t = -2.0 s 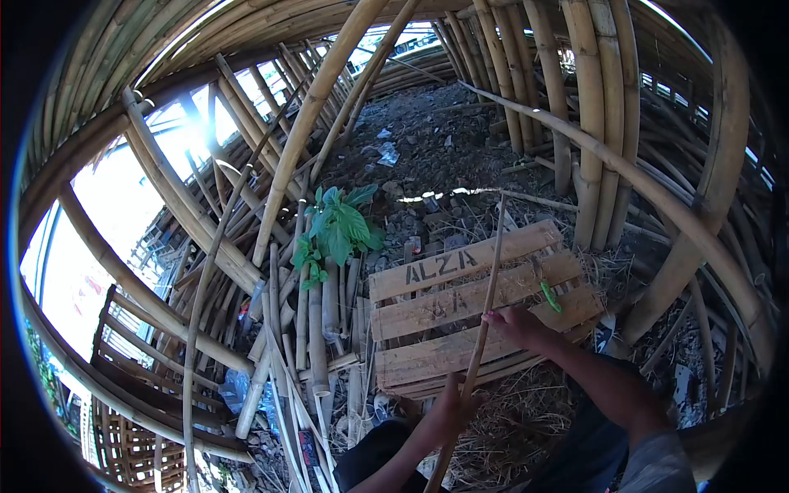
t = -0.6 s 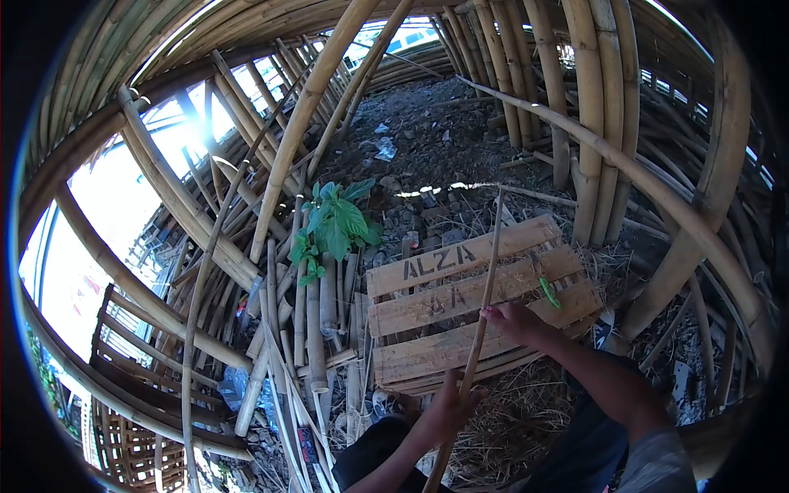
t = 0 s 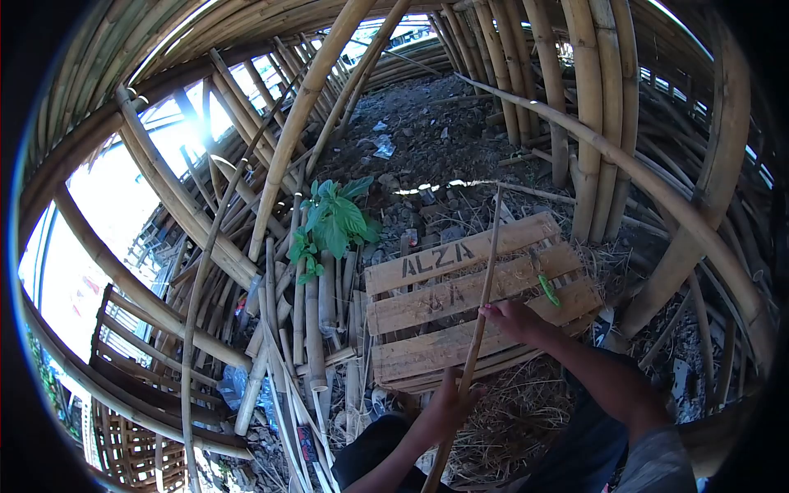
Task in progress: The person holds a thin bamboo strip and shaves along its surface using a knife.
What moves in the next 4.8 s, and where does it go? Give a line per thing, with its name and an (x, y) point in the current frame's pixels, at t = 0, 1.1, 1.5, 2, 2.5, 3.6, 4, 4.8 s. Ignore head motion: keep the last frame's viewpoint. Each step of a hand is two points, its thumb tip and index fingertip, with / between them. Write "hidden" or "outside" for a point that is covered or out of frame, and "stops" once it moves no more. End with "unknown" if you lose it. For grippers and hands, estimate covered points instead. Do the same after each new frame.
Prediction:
pink-handled knife: (483, 311) (484, 309) (484, 309) (484, 309) (484, 309) (482, 312) (480, 321) (500, 323)
left hand: (481, 392)/(465, 380) (484, 391)/(465, 379) (482, 392)/(464, 380) (483, 391)/(464, 379) (483, 393)/(465, 380) (478, 390)/(462, 379) (478, 391)/(463, 380) (491, 373)/(475, 365)
right hand: (484, 309)/(494, 321) (484, 309)/(494, 321) (485, 309)/(493, 321) (484, 309)/(494, 322) (484, 310)/(494, 322) (483, 315)/(491, 323) (481, 322)/(489, 330) (502, 319)/(516, 330)

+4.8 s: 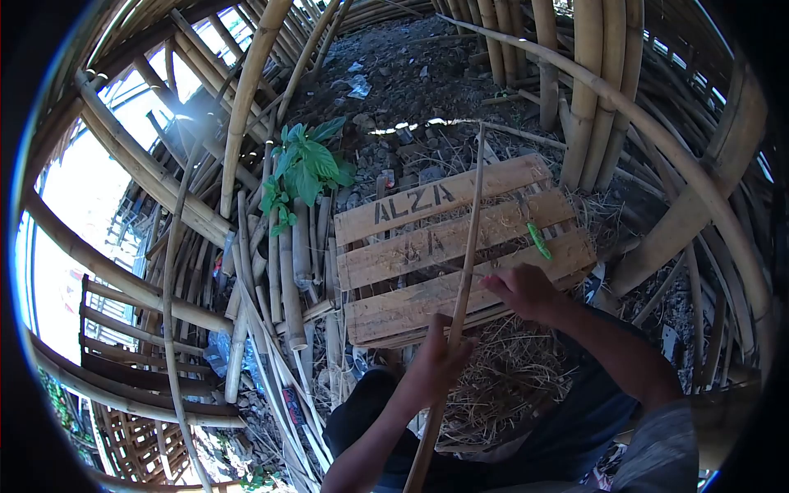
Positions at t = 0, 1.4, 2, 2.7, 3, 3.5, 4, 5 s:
thin bamboo strip: (464, 293) (451, 307) (453, 302) (460, 296) (458, 310) (438, 337) (433, 349) (437, 365)
pink-handled knife: (485, 280) (476, 282) (483, 256) (472, 259) (471, 262) (486, 256) (479, 265) (482, 258)
left hand: (475, 342)/(456, 331) (453, 354)/(443, 348) (438, 343)/(454, 331) (437, 353)/(453, 334) (427, 384)/(446, 362) (394, 450)/(408, 430) (380, 482)/outside outside/(415, 481)
right hand: (487, 276)/(503, 288) (477, 276)/(492, 284) (488, 256)/(504, 268) (481, 258)/(496, 267) (478, 261)/(494, 268) (489, 260)/(508, 267) (480, 274)/(495, 277) (483, 273)/(500, 274)

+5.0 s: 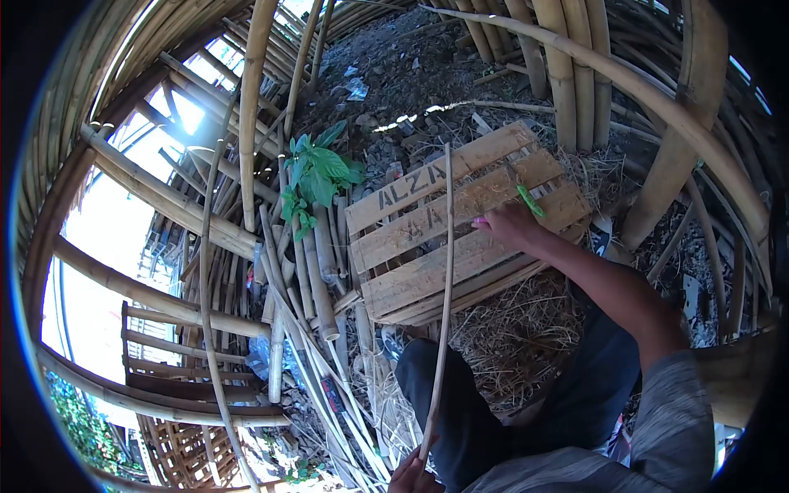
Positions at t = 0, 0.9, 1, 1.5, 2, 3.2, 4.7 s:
thin bamboo strip: (444, 327) (459, 188) (469, 191) (478, 196) (487, 187) (501, 185) (476, 188)
pink-handled knife: (473, 223) (482, 198) (491, 198) (501, 188) (511, 184) (510, 196) (492, 209)
left hand: (415, 455)/(433, 443) (472, 270)/(471, 261) (480, 274)/(479, 268) (493, 279)/(479, 277) (496, 284)/(486, 284) (507, 295)/(492, 290) (515, 308)/(494, 290)
right hand: (476, 236)/(494, 236) (460, 228)/(484, 227) (471, 223)/(492, 226) (484, 215)/(500, 217) (490, 207)/(497, 209) (492, 218)/(492, 221) (480, 232)/(482, 239)

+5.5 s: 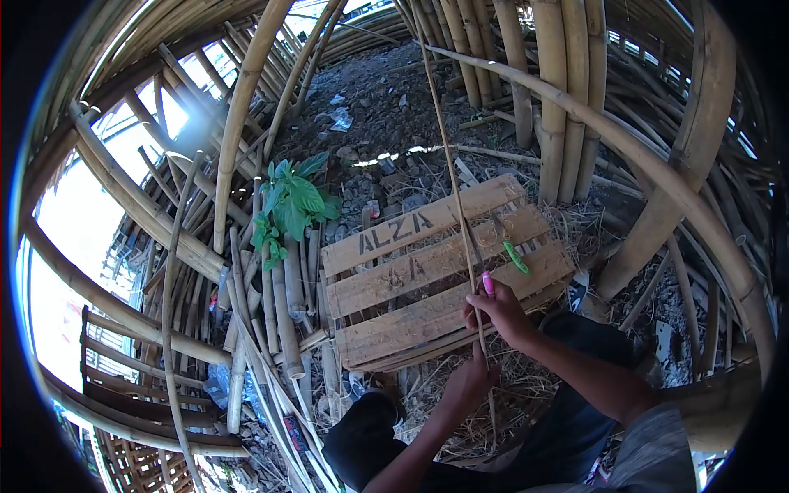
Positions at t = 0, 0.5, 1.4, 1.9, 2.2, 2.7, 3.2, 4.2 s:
thin bamboo strip: (467, 246) (466, 248) (463, 256) (512, 251) (493, 266) (434, 288) (437, 301) (443, 311)
pink-handled knife: (485, 272) (483, 274) (480, 279) (529, 241) (503, 251) (437, 328) (452, 290) (462, 287)
left hand: (497, 367)/(480, 348) (498, 368)/(480, 350) (499, 367)/(487, 346) (516, 376)/(515, 371) (501, 387)/(492, 384) (450, 361)/(436, 352) (443, 384)/(428, 371) (442, 369)/(451, 365)
right hand: (471, 296)/(473, 300) (471, 298)/(474, 302) (468, 303)/(476, 304) (505, 251)/(518, 262) (486, 265)/(498, 271) (446, 327)/(458, 327) (460, 296)/(470, 298) (448, 302)/(454, 311)

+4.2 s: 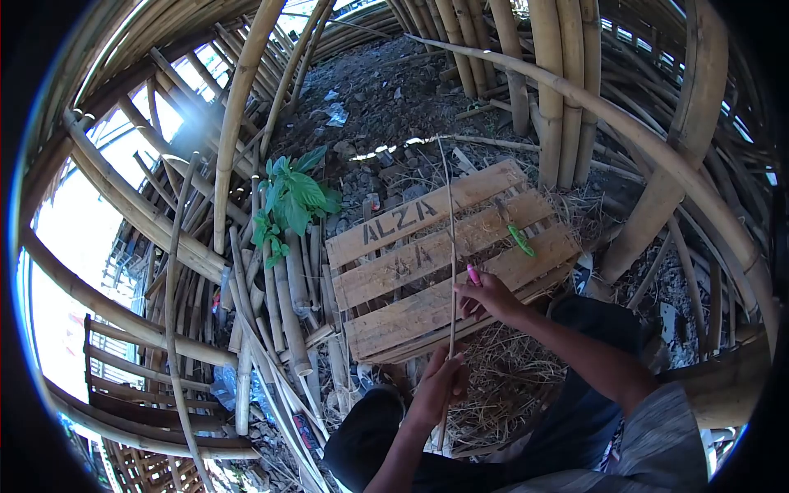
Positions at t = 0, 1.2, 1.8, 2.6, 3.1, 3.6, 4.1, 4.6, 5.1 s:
thin bamboo strip: (454, 296) (310, 319) (326, 392) hidden hidden hidden hidden hidden hidden
pink-handled knife: (471, 270) (475, 273) (467, 299) (432, 301) (444, 303) stops
thin bamboo strip: hidden hidden hidden hidden hidden hidden hidden (311, 425) (332, 437)
left hand: (456, 354)/(465, 349) (363, 424)/(358, 428) (386, 473)/(375, 472) (407, 443)/(395, 433) (347, 443)/(335, 427) (418, 377)/(412, 363) (417, 392)/(412, 373) (329, 424)/(324, 424) (342, 442)/(332, 443)
right hand: (458, 286)/(464, 296) (471, 290)/(475, 290) (465, 311)/(473, 313) (441, 312)/(446, 299) (460, 303)/(461, 289) (485, 347)/(484, 336) (427, 394)/(433, 389) (445, 391)/(449, 389) (440, 395)/(446, 392)

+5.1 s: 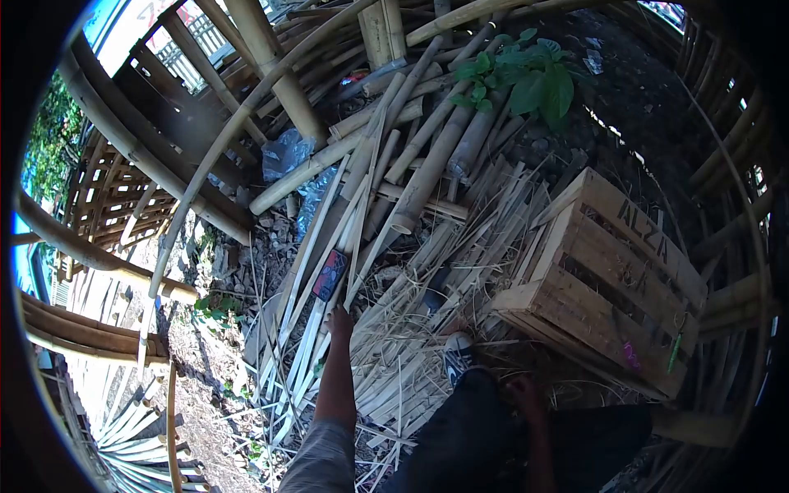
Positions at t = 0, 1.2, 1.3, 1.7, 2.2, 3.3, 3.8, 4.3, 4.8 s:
pink-handled knife: (625, 341) (625, 341) (625, 341) (621, 340) (617, 334) (636, 321) (642, 316) (630, 339) (615, 341)
thin bamboo strip: (345, 302) (421, 291) (462, 287) (563, 273) (574, 304) (558, 295) (601, 323) (576, 370) (579, 381)
left hand: (350, 315)/(339, 306) (410, 324)/(403, 309) (450, 308)/(444, 291) (572, 271)/(568, 256) (559, 313)/(563, 296) (534, 305)/(529, 286) (591, 317)/(589, 310) (558, 370)/(562, 351) (442, 282)/(438, 268)
right hand: (508, 386)/(512, 386) (588, 447)/(588, 436) (597, 455)/(598, 443) (631, 360)/(631, 354) (621, 369)/(627, 363) (641, 344)/(650, 339) (645, 341)/(649, 338) (635, 365)/(640, 356) (621, 362)/(629, 351)

